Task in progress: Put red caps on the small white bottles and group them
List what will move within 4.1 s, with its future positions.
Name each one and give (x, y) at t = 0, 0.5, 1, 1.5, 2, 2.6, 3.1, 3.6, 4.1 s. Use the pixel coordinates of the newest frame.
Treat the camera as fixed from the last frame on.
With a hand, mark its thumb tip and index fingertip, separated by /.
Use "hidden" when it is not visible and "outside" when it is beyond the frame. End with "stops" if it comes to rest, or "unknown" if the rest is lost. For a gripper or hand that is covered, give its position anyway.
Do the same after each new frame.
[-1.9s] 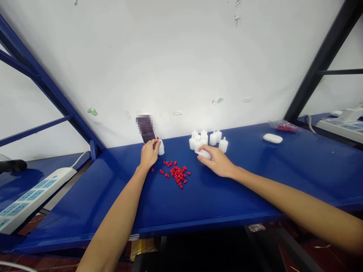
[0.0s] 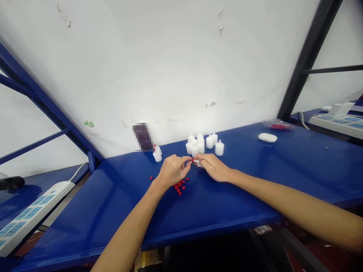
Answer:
small white bottle: (199, 162) (199, 162) (200, 162) (204, 165) (199, 162) (193, 160) (165, 159) (158, 154) (153, 156)
small red cap: (192, 161) (193, 160) (195, 162) hidden hidden (188, 158) (169, 156) (158, 154) (150, 151)
left hand: (191, 163)/(193, 161) (192, 163)/(193, 161) (192, 165)/(194, 162) (196, 170)/(198, 168) (200, 172)/(202, 170) (190, 160)/(190, 158) (166, 157)/(164, 157) (162, 154)/(160, 149) (173, 165)/(178, 164)
right hand: (200, 161)/(199, 167) (201, 159)/(199, 166) (198, 160)/(198, 167) (195, 167)/(200, 172) (200, 170)/(206, 174) (198, 161)/(195, 162) (198, 159)/(195, 166) (204, 158)/(204, 168) (201, 158)/(198, 162)

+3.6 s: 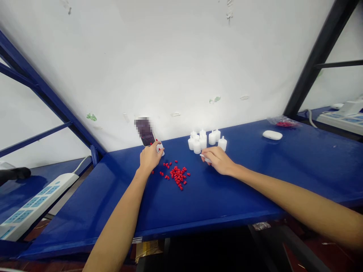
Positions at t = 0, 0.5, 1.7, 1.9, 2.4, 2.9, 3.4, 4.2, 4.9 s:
small white bottle: (206, 159) (200, 156) (206, 161) (201, 158) (188, 151) (175, 144) (160, 144) stops
small white bottle: (222, 144) (222, 144) (222, 144) (222, 144) (222, 144) (222, 144) (221, 144) (215, 151) (213, 157)
small red cap: (159, 149) (151, 145) (151, 145) (151, 145) (151, 145) hidden hidden hidden hidden
left hand: (163, 149)/(161, 144) (174, 160)/(179, 159) (197, 164)/(203, 160) (198, 165)/(206, 160) (200, 167)/(210, 162) (171, 145)/(174, 142) (159, 143)/(159, 139) (159, 144)/(160, 141) (173, 153)/(175, 153)
right hand: (205, 154)/(205, 163) (203, 154)/(199, 157) (198, 162)/(199, 166) (199, 162)/(203, 169) (202, 165)/(209, 168) (221, 131)/(217, 133) (219, 129)/(217, 135) (210, 141)/(211, 146) (208, 144)/(207, 155)

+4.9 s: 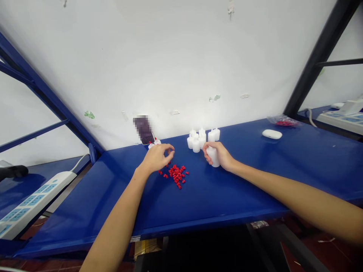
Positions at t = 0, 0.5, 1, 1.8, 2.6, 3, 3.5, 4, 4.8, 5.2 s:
small white bottle: (213, 156) (211, 159) (207, 157) (207, 163) (158, 138) (157, 145) hidden hidden hidden hidden
left hand: (172, 152)/(174, 151) (172, 161)/(169, 162) (184, 150)/(186, 148) (201, 158)/(203, 148) (158, 137)/(157, 132) (157, 142)/(157, 142) (178, 158)/(176, 158) (186, 167)/(186, 168) (201, 160)/(200, 160) (200, 163)/(203, 163)
right hand: (207, 142)/(206, 154) (204, 147)/(203, 158) (201, 147)/(199, 156) (197, 156)/(205, 167) (202, 150)/(205, 164) (198, 155)/(202, 164) (201, 152)/(211, 163) (199, 154)/(210, 164) (198, 155)/(207, 165) (197, 163)/(207, 166)

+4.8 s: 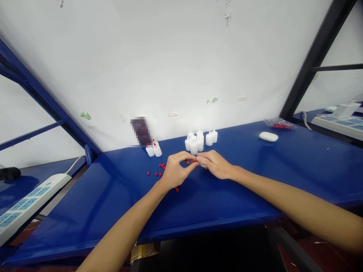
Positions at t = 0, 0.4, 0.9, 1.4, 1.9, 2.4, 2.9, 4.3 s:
small white bottle: (202, 164) (205, 163) (205, 164) (203, 162) (153, 158) hidden hidden (152, 160)
small red cap: (196, 159) (196, 160) (196, 160) (196, 160) hidden hidden hidden (150, 157)
left hand: (199, 163)/(198, 163) (197, 166)/(201, 166) (199, 166)/(202, 166) (198, 162)/(197, 162) (155, 156)/(154, 155) (172, 160)/(171, 158) (175, 162)/(174, 164) (182, 157)/(184, 156)
right hand: (196, 158)/(204, 168) (194, 165)/(205, 168) (194, 166)/(206, 169) (195, 163)/(201, 169) (195, 163)/(203, 170) (195, 166)/(201, 172) (195, 167)/(199, 172) (196, 154)/(201, 169)

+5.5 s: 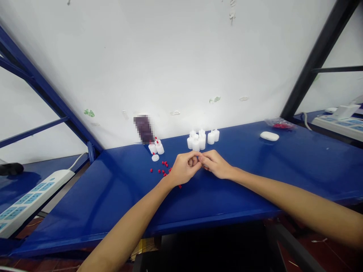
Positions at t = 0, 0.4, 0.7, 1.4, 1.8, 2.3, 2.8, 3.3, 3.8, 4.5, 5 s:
small white bottle: (204, 162) (157, 141) (153, 149) hidden hidden hidden hidden hidden hidden hidden hidden
small white bottle: hidden hidden hidden hidden hidden hidden hidden hidden (207, 160) (206, 159) (193, 149)
left hand: (202, 163)/(205, 161) (155, 138)/(152, 143) (155, 146)/(147, 152) (163, 159)/(165, 158) (161, 164)/(164, 163) (167, 152)/(170, 153) (183, 157)/(185, 154) (189, 157)/(191, 157) (201, 154)/(201, 153) (206, 159)/(207, 156) (188, 146)/(188, 147)
right hand: (198, 158)/(202, 168) (196, 158)/(200, 167) (201, 156)/(197, 162) (197, 156)/(199, 165) (197, 157)/(200, 166) (198, 154)/(200, 166) (196, 157)/(200, 165) (197, 154)/(199, 162) (200, 150)/(203, 163) (204, 157)/(207, 162) (201, 152)/(201, 160)

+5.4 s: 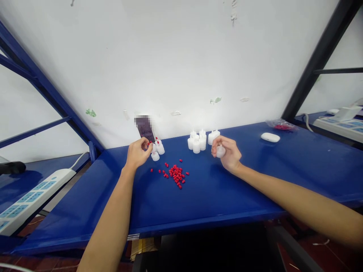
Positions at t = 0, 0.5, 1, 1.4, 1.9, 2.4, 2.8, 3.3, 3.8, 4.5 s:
small white bottle: hidden hidden hidden hidden hidden hidden (198, 151) (201, 159) (200, 157) (197, 159)
left hand: (151, 145)/(149, 147) (151, 142)/(146, 148) (177, 152)/(175, 156) (179, 156)/(180, 158) (180, 156)/(180, 158) (180, 157)/(181, 159) (180, 159)/(182, 161) (183, 160)/(183, 160) (194, 156)/(192, 154) (193, 158)/(195, 159)
right hand: (220, 142)/(214, 148) (208, 140)/(207, 145) (196, 134)/(192, 134) (195, 138)/(191, 138) (194, 137)/(191, 137) (195, 138)/(192, 137) (197, 145)/(195, 144) (198, 154)/(194, 157) (196, 154)/(190, 151) (192, 158)/(195, 163)

